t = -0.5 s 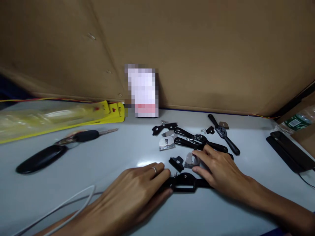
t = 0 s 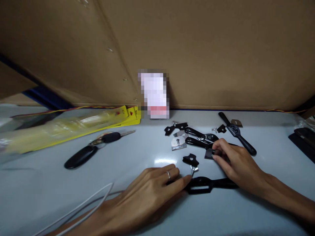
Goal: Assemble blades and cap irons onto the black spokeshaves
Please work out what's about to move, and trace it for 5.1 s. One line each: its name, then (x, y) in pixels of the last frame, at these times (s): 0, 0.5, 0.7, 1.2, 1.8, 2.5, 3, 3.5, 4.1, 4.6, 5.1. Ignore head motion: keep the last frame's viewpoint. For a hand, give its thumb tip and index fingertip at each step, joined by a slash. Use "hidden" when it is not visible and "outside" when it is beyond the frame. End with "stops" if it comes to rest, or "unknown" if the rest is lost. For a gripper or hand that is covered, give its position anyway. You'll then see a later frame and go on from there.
black spokeshave body: (200, 186) (201, 197) (201, 205) (201, 206) (200, 206) (199, 205) (200, 205) (199, 208) (201, 202) stops
slotted steel blade: (211, 153) (202, 181) (202, 192) (200, 197) (200, 197) (199, 197) (199, 197) (200, 198) (200, 192) stops
black cap iron: (190, 160) (190, 160) (190, 160) (190, 160) (190, 160) (190, 160) (190, 160) (190, 160) (189, 162) (221, 179) (206, 184)
left hand: (179, 180)/(191, 181) (180, 188)/(188, 193) (175, 190)/(186, 197) (176, 194)/(188, 198) (171, 193)/(194, 188) (176, 198)/(195, 184) (176, 197)/(195, 184) (175, 220)/(187, 192) (180, 195)/(194, 184) (178, 196)/(194, 185) unknown
right hand: (213, 155)/(211, 154) (195, 181)/(205, 179) (198, 187)/(201, 187) (201, 189)/(203, 195) (197, 189)/(203, 195) (197, 188)/(204, 199) (198, 189)/(207, 196) (200, 187)/(211, 194) (210, 169)/(187, 160) (220, 166)/(227, 169) (210, 173)/(214, 189)

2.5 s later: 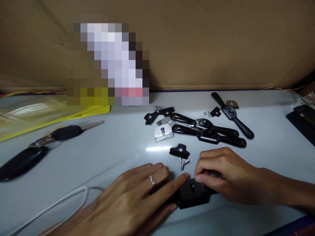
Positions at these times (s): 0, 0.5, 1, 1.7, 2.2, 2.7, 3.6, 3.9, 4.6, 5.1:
black spokeshave body: (193, 197) (193, 198) (193, 197) (194, 197) (194, 197) (194, 196) (194, 195) (194, 195) (191, 181) (192, 181)
black cap iron: (180, 151) (180, 151) (180, 151) (180, 151) (216, 165) (199, 176) (191, 191) (190, 179) stops
silver wing screw: (184, 163) (184, 163) (184, 163) (184, 163) (184, 163) (184, 163) (184, 163) (186, 164) (202, 156) (199, 166)
left hand: (166, 193)/(187, 176) (166, 192)/(188, 176) (167, 213)/(180, 184) (168, 194)/(185, 176) (166, 195)/(186, 177) unknown
right hand: (191, 178)/(198, 188) (191, 178)/(201, 186) (194, 177)/(205, 184) (204, 156)/(178, 149) (214, 152)/(222, 154) (203, 163)/(209, 181) (197, 172)/(188, 185) (210, 155)/(182, 159) (205, 151)/(202, 159) (199, 162)/(191, 170)

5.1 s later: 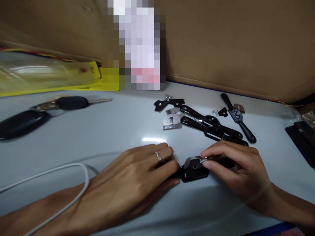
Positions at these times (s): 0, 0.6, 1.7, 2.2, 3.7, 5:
silver wing screw: (203, 160) (197, 167) (196, 169) hidden (195, 171) (195, 171)
left hand: (178, 171)/(172, 175) (178, 171)/(176, 174) (178, 171)/(175, 177) (177, 173)/(175, 176) (176, 172)/(186, 166) (177, 174)/(190, 160)
right hand: (204, 156)/(196, 162) (198, 159)/(190, 168) (201, 157)/(199, 175) (212, 164)/(193, 172) (216, 159)/(203, 171) (210, 156)/(199, 168)

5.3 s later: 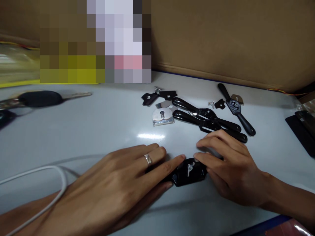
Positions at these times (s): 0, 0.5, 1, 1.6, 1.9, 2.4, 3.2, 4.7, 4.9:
left hand: (169, 172)/(184, 158) (167, 174)/(184, 157) (168, 172)/(177, 168) (155, 170)/(173, 173) (150, 171)/(174, 171) (165, 169)/(175, 166) (169, 171)/(176, 169) (169, 171)/(173, 175) (168, 171)/(174, 174)
right hand: (206, 152)/(196, 164) (211, 155)/(201, 169) (212, 154)/(203, 169) (213, 154)/(203, 170) (214, 154)/(202, 167) (211, 154)/(199, 164) (212, 154)/(198, 163) (213, 156)/(183, 152) (216, 158)/(182, 152)

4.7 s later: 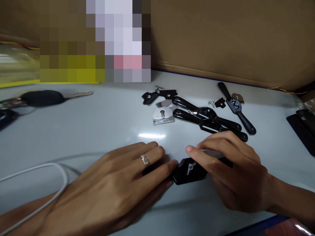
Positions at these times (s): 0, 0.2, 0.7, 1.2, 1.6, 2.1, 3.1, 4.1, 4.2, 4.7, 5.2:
left hand: (169, 170)/(173, 173) (168, 170)/(174, 173) (164, 168)/(174, 174) (167, 168)/(176, 171) (167, 170)/(175, 172) (170, 168)/(174, 171) (169, 169)/(176, 170) (168, 167)/(175, 170) (165, 167)/(177, 167) (161, 170)/(173, 174) (159, 169)/(173, 174)
right hand: (213, 155)/(183, 150) (216, 157)/(182, 151) (213, 158)/(184, 153) (211, 163)/(205, 181) (213, 165)/(210, 184) (218, 157)/(187, 150) (214, 156)/(201, 173) (214, 154)/(180, 157) (212, 154)/(177, 157) (212, 154)/(196, 168) (213, 154)/(200, 172)

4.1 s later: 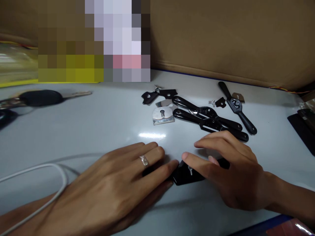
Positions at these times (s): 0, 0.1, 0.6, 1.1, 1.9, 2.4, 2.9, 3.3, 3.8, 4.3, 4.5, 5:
left hand: (168, 168)/(175, 170) (165, 168)/(177, 167) (161, 170)/(173, 175) (159, 169)/(173, 175) (161, 170)/(171, 174) (159, 172)/(172, 175) (164, 171)/(173, 175) (163, 170)/(174, 172) (160, 168)/(174, 172) (159, 169)/(172, 176) (159, 169)/(172, 174) (156, 169)/(175, 173)
right hand: (214, 154)/(180, 157) (212, 154)/(177, 157) (213, 154)/(197, 169) (213, 154)/(200, 172) (207, 160)/(195, 179) (212, 160)/(187, 170) (209, 168)/(182, 175) (217, 157)/(196, 164) (218, 159)/(197, 169) (208, 162)/(180, 150) (210, 161)/(182, 145) (209, 157)/(186, 167)

